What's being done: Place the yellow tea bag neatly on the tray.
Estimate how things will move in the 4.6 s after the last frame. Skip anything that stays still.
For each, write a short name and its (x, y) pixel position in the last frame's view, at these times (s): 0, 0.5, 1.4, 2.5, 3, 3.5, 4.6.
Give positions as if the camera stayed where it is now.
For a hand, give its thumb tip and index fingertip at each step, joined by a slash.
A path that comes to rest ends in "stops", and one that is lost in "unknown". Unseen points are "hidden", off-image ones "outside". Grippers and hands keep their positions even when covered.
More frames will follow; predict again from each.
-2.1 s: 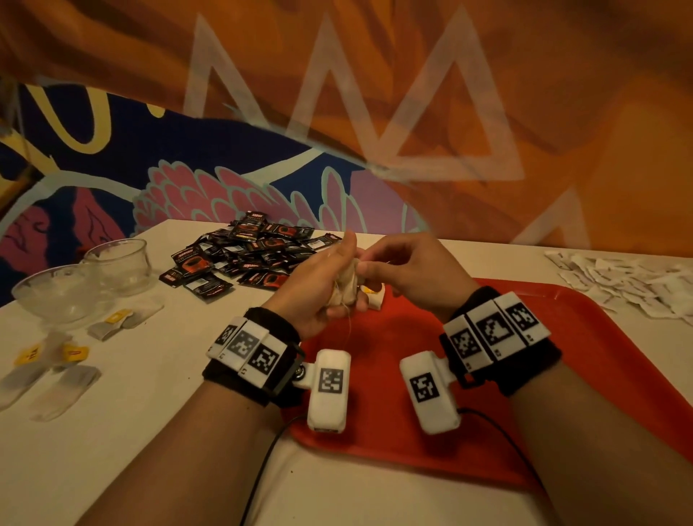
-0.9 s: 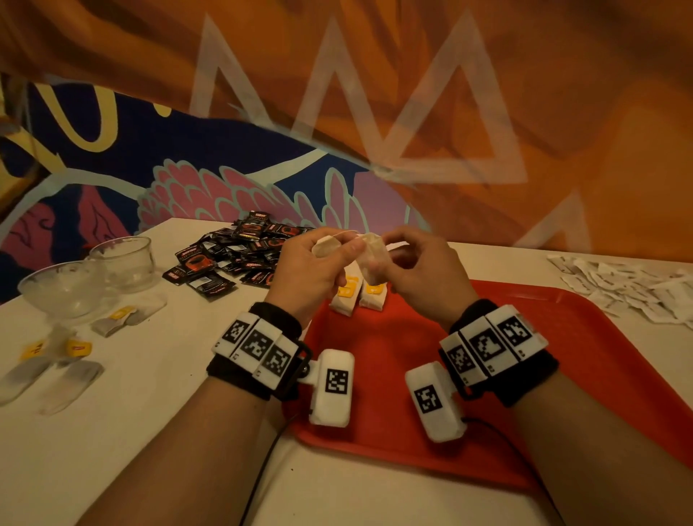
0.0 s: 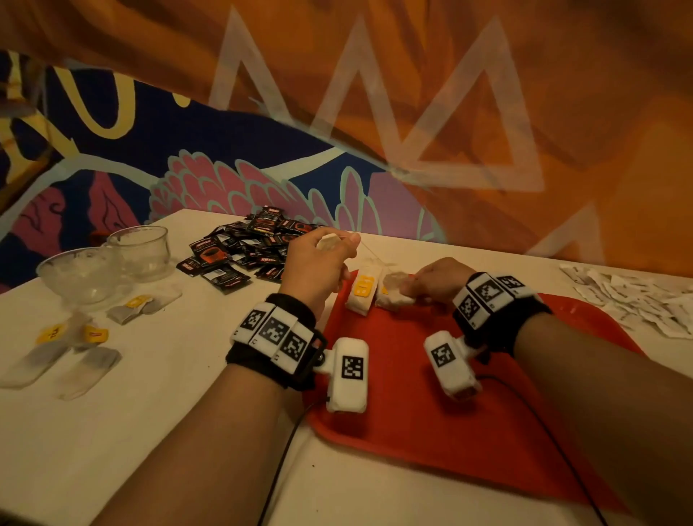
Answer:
white tea bag: (396, 286) (396, 278) (380, 259) (386, 297) stops
white tea bag: (328, 241) (280, 226) (339, 241) (336, 249) (333, 249) hidden (401, 272)
left hand: (355, 235)/(354, 241) (303, 210)/(298, 206) (367, 239)/(370, 242) (359, 246)/(364, 250) (358, 246)/(363, 249) (337, 226)/(346, 246) (391, 251)/(396, 256)
right hand: (403, 290)/(408, 285) (405, 282)/(411, 278) (381, 273)/(378, 271) (393, 302)/(397, 290) (392, 299)/(406, 296) (404, 292)/(409, 289) (394, 284)/(399, 281)

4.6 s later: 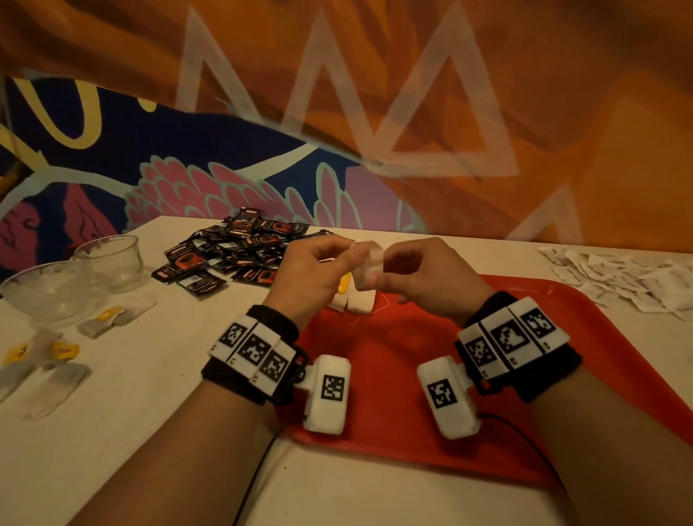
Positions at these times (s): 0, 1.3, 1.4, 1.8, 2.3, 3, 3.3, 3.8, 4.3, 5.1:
white tea bag: (368, 266) (338, 295) (337, 296) (336, 302) stops
tea bag with yellow tag: hidden hidden hidden hidden (314, 275) (381, 247) (374, 253) (366, 248) (351, 241) (353, 255)
left hand: (358, 246)/(363, 250) (288, 220)/(290, 220) (288, 221)/(289, 222) (291, 227)/(292, 226) (275, 205)/(328, 236) (335, 247)/(335, 232) (367, 253)/(375, 233) (345, 233)/(345, 225) (351, 231)/(355, 239) (351, 244)/(351, 231)
right hand: (362, 279)/(368, 275) (324, 305)/(345, 296) (323, 304)/(345, 297) (329, 306)/(356, 287) (323, 279)/(333, 271) (390, 242)/(394, 241) (384, 249)/(382, 244) (370, 251)/(371, 249) (349, 258)/(355, 252) (350, 267)/(359, 272)

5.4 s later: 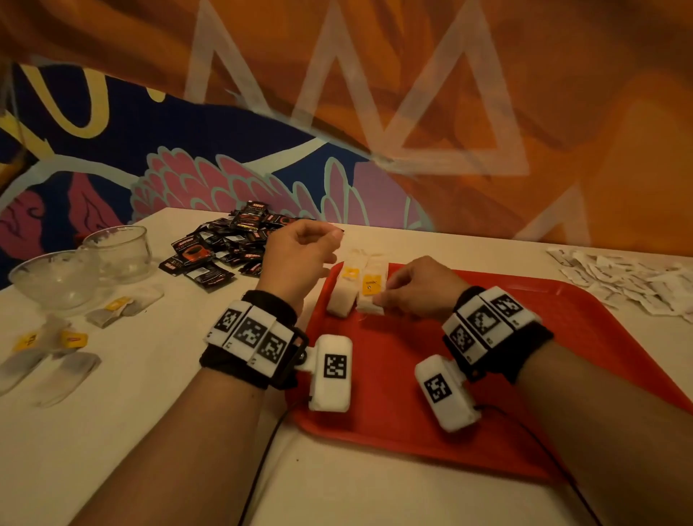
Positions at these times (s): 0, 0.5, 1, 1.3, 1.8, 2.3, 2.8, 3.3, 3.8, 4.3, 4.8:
tea bag with yellow tag: (371, 291) (364, 301) stops
bunch of tea bags: (49, 362) (49, 362) (49, 362) (49, 362) (49, 362) hidden hidden hidden (270, 265) (361, 249) (353, 266)
left hand: (337, 231)/(339, 229) (325, 279)/(343, 281) (325, 283)/(330, 288) (332, 283)/(330, 287) (327, 271)/(342, 271) (140, 300)/(138, 291) (99, 350)/(99, 295) (126, 336)/(134, 322) (263, 261)/(275, 246) (368, 256)/(377, 221) (362, 243)/(384, 235)
right hand: (371, 299)/(380, 305) (363, 307)/(377, 303) (380, 304)/(383, 307) (380, 306)/(381, 301) (374, 289)/(382, 279) (313, 298)/(322, 287) (297, 309)/(308, 300) (309, 313)/(319, 305) (334, 275)/(341, 263) (361, 264)/(378, 231) (360, 267)/(364, 253)

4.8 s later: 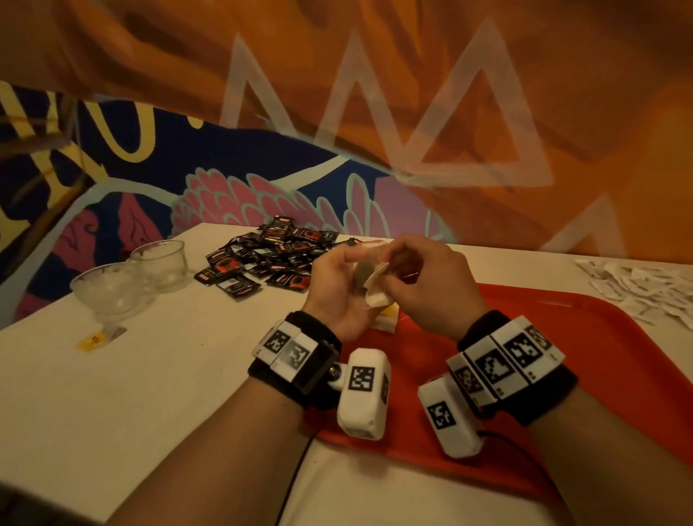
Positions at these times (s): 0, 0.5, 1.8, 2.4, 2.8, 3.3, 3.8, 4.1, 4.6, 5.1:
bunch of tea bags: (370, 278) (357, 286) hidden hidden (273, 290) (336, 256) (322, 262) (313, 277) (302, 284) (302, 287)
white tea bag: hidden (381, 279) (192, 343) (231, 313) (323, 271) (375, 272) (368, 272) (384, 279) (355, 313) (352, 319)
left hand: (378, 256)/(400, 248) (364, 247)/(380, 254) (156, 345)/(141, 330) (185, 298)/(183, 302) (296, 268)/(300, 262) (371, 261)/(372, 257) (357, 251)/(358, 256) (337, 244)/(339, 252) (319, 248)/(322, 254) (319, 249)/(323, 255)
right hand: (377, 279)/(380, 266) (387, 278)/(388, 254) (198, 329)/(184, 330) (257, 326)/(220, 302) (329, 267)/(326, 263) (372, 256)/(383, 246) (364, 276)/(368, 280) (383, 289)/(390, 292) (346, 318)/(366, 295) (346, 325)/(366, 298)

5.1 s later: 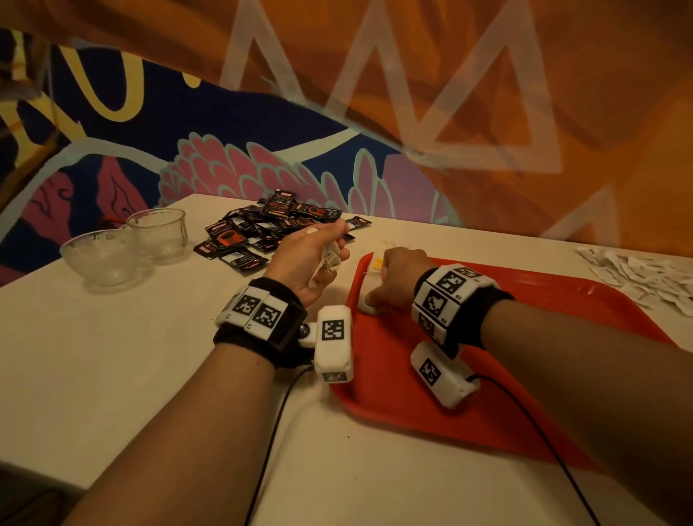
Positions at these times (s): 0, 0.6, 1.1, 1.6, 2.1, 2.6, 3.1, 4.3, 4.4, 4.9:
bunch of tea bags: (328, 260) (347, 262) (348, 261) (349, 259) (344, 241) (336, 236) (323, 249) (324, 255) (325, 253) (359, 264)
white tea bag: hidden hidden hidden (396, 242) (385, 241) (400, 246) (404, 291) (398, 298) stops
left hand: (341, 222)/(344, 229) (350, 221)/(364, 243) (372, 218)/(399, 233) (351, 206)/(369, 232) (378, 224)/(376, 222) (369, 224)/(370, 224) (338, 215)/(335, 220) (338, 220)/(338, 226) (334, 215)/(342, 228) (365, 214)/(379, 244)
right hand: (365, 302)/(383, 276) (368, 262)/(373, 254) (362, 279)/(356, 264) (394, 230)/(405, 224) (395, 249)/(398, 249) (393, 256)/(402, 265) (410, 305)/(416, 294) (402, 296)/(416, 288) (399, 291)/(419, 279) (367, 250)/(376, 253)

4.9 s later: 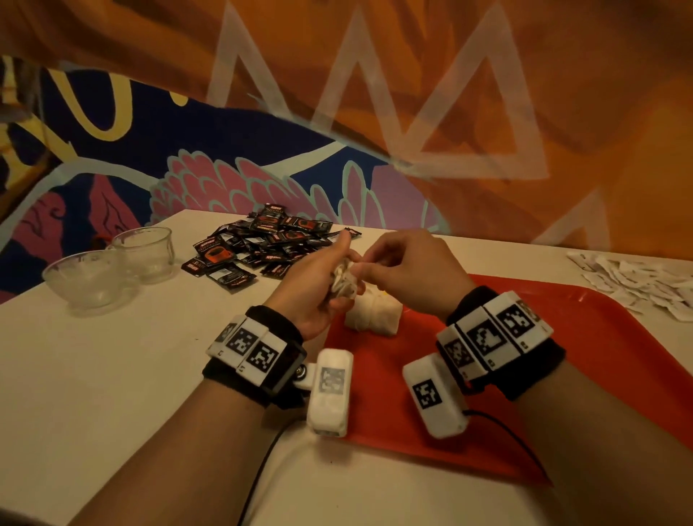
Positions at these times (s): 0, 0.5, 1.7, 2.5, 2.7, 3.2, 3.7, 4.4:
bunch of tea bags: (342, 280) (342, 287) (329, 251) (318, 262) (306, 268) (308, 273) (308, 273) (333, 274)
tea bag with yellow tag: hidden (371, 264) (378, 265) (364, 279) (356, 303) (353, 316) (351, 319) (359, 317)
left hand: (347, 230)/(362, 259) (363, 253)/(364, 246) (367, 246)/(365, 244) (338, 235)/(338, 239) (325, 236)/(325, 241) (324, 240)/(323, 242) (322, 235)/(324, 242) (329, 239)/(348, 254)
right hand: (349, 266)/(358, 269) (378, 261)/(380, 255) (367, 243)/(373, 240) (360, 288)/(371, 296) (356, 309)/(369, 315) (350, 326)/(372, 306) (349, 323)/(354, 311) (362, 255)/(368, 253)

